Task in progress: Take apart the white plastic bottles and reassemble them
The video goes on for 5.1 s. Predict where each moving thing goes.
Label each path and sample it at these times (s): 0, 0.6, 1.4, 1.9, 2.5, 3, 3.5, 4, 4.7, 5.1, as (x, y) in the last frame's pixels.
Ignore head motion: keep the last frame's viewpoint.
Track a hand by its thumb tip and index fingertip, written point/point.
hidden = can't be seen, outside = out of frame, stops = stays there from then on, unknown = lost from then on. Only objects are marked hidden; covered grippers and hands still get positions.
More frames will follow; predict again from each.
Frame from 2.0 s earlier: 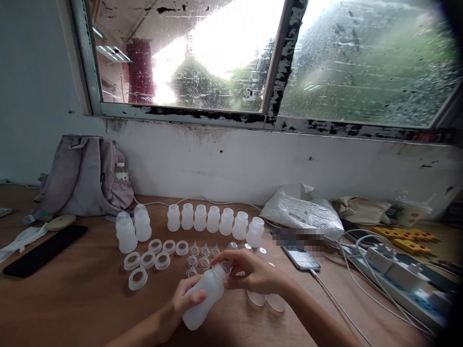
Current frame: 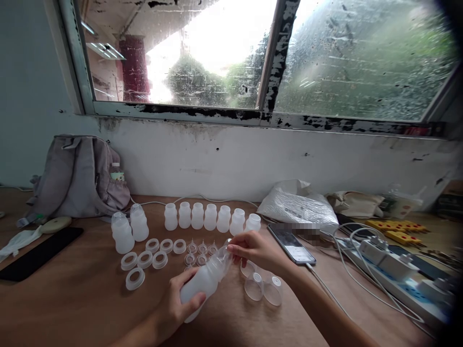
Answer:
white plastic bottle: (198, 292) (196, 293) (218, 301) (214, 300) (155, 220) (156, 222) (157, 223) (160, 219) stops
white collar with clear nipple: (216, 266) (215, 273) (210, 280) (205, 273) (155, 206) stops
clear dome cap: (224, 254) (220, 264) (209, 270) (204, 264) (155, 200) stops
white screw ring: (160, 259) (160, 259) (160, 259) (160, 259) (160, 259) (160, 259) (160, 259) (163, 258) (188, 288) (193, 286)
clear silicone nipple: (189, 272) (189, 272) (189, 272) (189, 272) (189, 272) (189, 272) (190, 273) (189, 285) (189, 285) (192, 280)
left hand: (205, 293)/(209, 274) (205, 298)/(209, 280) (215, 311)/(211, 276) (204, 266)/(206, 251) (159, 202)/(157, 198) (158, 205)/(155, 201) (160, 208)/(159, 200) (166, 261)/(166, 259) (192, 303)/(196, 280) (193, 271)/(193, 280)
right hand: (226, 249)/(228, 255) (223, 258)/(229, 262) (212, 266)/(208, 264) (220, 255)/(219, 251) (207, 277)/(206, 269) (209, 289)/(204, 282) (194, 304)/(186, 280) (195, 305)/(187, 301) (206, 271)/(199, 277) (208, 274)/(202, 271)

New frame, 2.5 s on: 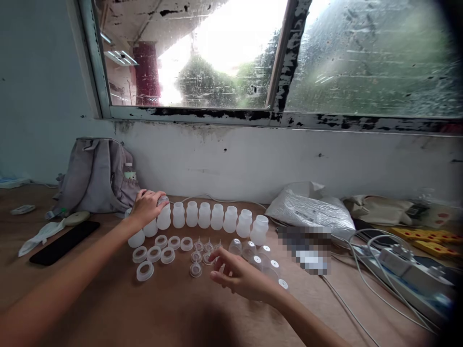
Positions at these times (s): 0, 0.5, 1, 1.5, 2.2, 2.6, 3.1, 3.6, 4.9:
white plastic bottle: (179, 216) (179, 216) (179, 216) (179, 216) (179, 216) (179, 216) (179, 216) (179, 216) (189, 220)
white screw ring: (168, 255) (168, 255) (168, 255) (170, 252) (194, 282) (198, 280) (215, 267) (215, 274) (221, 259)
clear silicone nipple: (195, 269) (195, 269) (196, 269) (195, 279) (194, 280) (197, 275) (214, 268) (214, 273) (222, 252)
left hand: (168, 201)/(165, 197) (166, 203)/(164, 199) (168, 206)/(167, 199) (174, 257)/(173, 255) (197, 298)/(201, 276) (198, 267)/(198, 276) (206, 263)/(210, 262) (212, 281)/(213, 274) (185, 218)/(186, 219)
right hand: (212, 273)/(211, 266) (214, 285)/(209, 279) (199, 299)/(191, 276) (200, 300)/(192, 295) (211, 269)/(204, 273) (213, 271)/(207, 268) (216, 263)/(219, 267) (218, 273)/(221, 269) (218, 263)/(217, 247)

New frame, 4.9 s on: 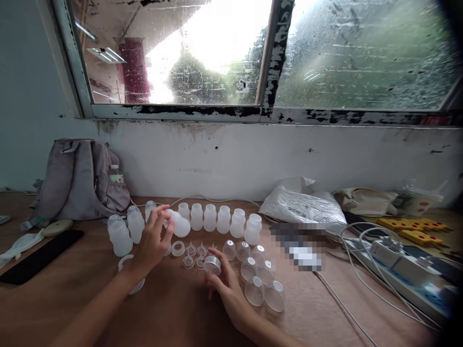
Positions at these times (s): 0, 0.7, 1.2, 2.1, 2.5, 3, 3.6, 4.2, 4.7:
white plastic bottle: (177, 225) (191, 284) (186, 286) (185, 296) (186, 299) (186, 303) (188, 285) (186, 292) (182, 286)
white screw ring: (212, 265) (203, 258) (202, 267) (205, 271) (207, 275) (206, 277) (204, 270) (201, 270) (196, 260)
clear silicone nipple: (213, 257) (209, 253) (209, 260) (214, 264) (214, 267) (214, 269) (212, 263) (208, 263) (202, 249)
left hand: (173, 223)/(174, 224) (202, 299)/(199, 270) (194, 292)/(197, 271) (195, 293)/(201, 278) (195, 296)/(202, 281) (195, 295)/(204, 286) (199, 297)/(198, 273) (197, 290)/(202, 271) (191, 275)/(195, 273)
right hand: (209, 269)/(209, 251) (208, 267)/(208, 248) (214, 261)/(210, 254) (216, 259)/(218, 262) (213, 258)/(231, 271) (216, 264)/(225, 273) (203, 283)/(203, 266) (203, 280)/(200, 258) (232, 250)/(224, 243)

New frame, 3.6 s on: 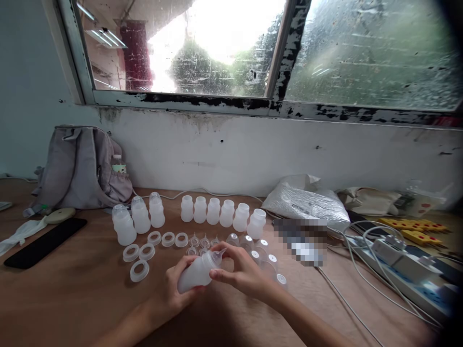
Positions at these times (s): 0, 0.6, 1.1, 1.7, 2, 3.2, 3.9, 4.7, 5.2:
white plastic bottle: (195, 276) (194, 283) (188, 277) (191, 280) (191, 282) (190, 291) (196, 275) (179, 223) (171, 212)
clear dome cap: (232, 240) (232, 240) (232, 244) (220, 242) (216, 249) (219, 262) (201, 249) (177, 199) (170, 195)
white screw ring: (211, 262) (209, 262) (202, 252) (208, 256) (209, 258) (211, 270) (200, 257) (178, 208) (170, 201)
clear silicone nipple: (218, 255) (216, 255) (208, 242) (216, 247) (216, 249) (219, 263) (201, 247) hidden hidden
left hand: (206, 288)/(204, 264) (204, 281)/(207, 262) (197, 266)/(200, 264) (202, 275)/(204, 264) (202, 277)/(206, 262) (202, 288)/(209, 276) (204, 283)/(202, 260) (181, 201)/(180, 195) (174, 195)/(171, 192)
right hand: (211, 275)/(209, 258) (211, 272)/(207, 250) (236, 243)/(228, 237) (228, 233)/(222, 231) (222, 241)/(218, 242) (225, 264)/(226, 254) (216, 259)/(210, 245) (211, 258)/(210, 255) (205, 273)/(206, 268)

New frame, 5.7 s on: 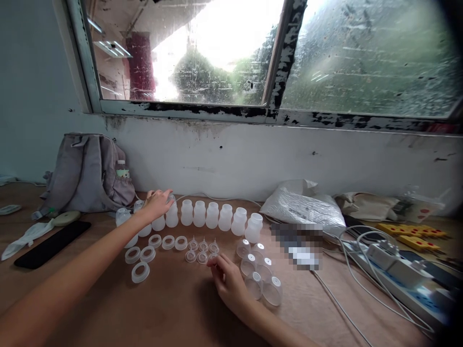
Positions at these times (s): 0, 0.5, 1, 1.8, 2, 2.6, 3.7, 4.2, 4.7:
white screw ring: (181, 243) (181, 243) (189, 265) (194, 284) (194, 285) (204, 276) (206, 276) (211, 269) (213, 267)
clear silicone nipple: (213, 257) (213, 258) (194, 284) (195, 282) (195, 281) (204, 278) (207, 277) (212, 267) (211, 264)
left hand: (173, 199)/(172, 192) (181, 250)/(183, 246) (190, 276)/(194, 257) (199, 300)/(202, 275) (196, 274)/(199, 278) (197, 274)/(203, 271) (198, 297)/(206, 271) (188, 214)/(189, 203) (189, 219)/(188, 211)
right hand: (214, 270)/(207, 270) (216, 271)/(209, 262) (211, 290)/(199, 290) (216, 280)/(205, 274) (217, 283)/(204, 271) (208, 275)/(211, 276) (212, 277)/(205, 268) (216, 276)/(205, 263) (215, 273)/(206, 262)

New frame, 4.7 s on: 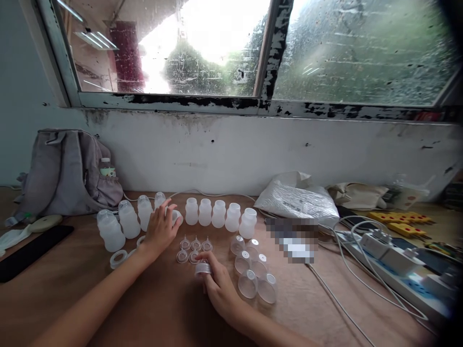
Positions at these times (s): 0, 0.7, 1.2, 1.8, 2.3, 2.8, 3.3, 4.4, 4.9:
white plastic bottle: (176, 218) (179, 224) (179, 249) (186, 271) (181, 281) (176, 283) (174, 285) (173, 290) (174, 291)
white screw ring: (203, 269) (202, 270) (207, 259) (207, 255) (207, 242) (196, 257) (198, 261) (199, 268) (198, 268)
clear silicone nipple: (203, 265) (202, 266) (209, 256) (210, 252) (211, 238) (202, 251) (205, 255) (206, 262) (208, 261)
left hand: (179, 218)/(178, 209) (180, 232)/(183, 222) (173, 227)/(176, 231) (182, 249)/(190, 257) (191, 284)/(193, 274) (179, 272)/(186, 260) (179, 271)/(190, 265) (181, 273)/(192, 272) (180, 276)/(193, 273)
right hand: (207, 275)/(197, 263) (208, 277)/(196, 263) (208, 269)/(204, 250) (211, 251)/(207, 240) (208, 249)/(209, 237) (205, 249)/(203, 237) (209, 251)/(206, 250) (206, 255)/(219, 263) (204, 275)/(197, 251)

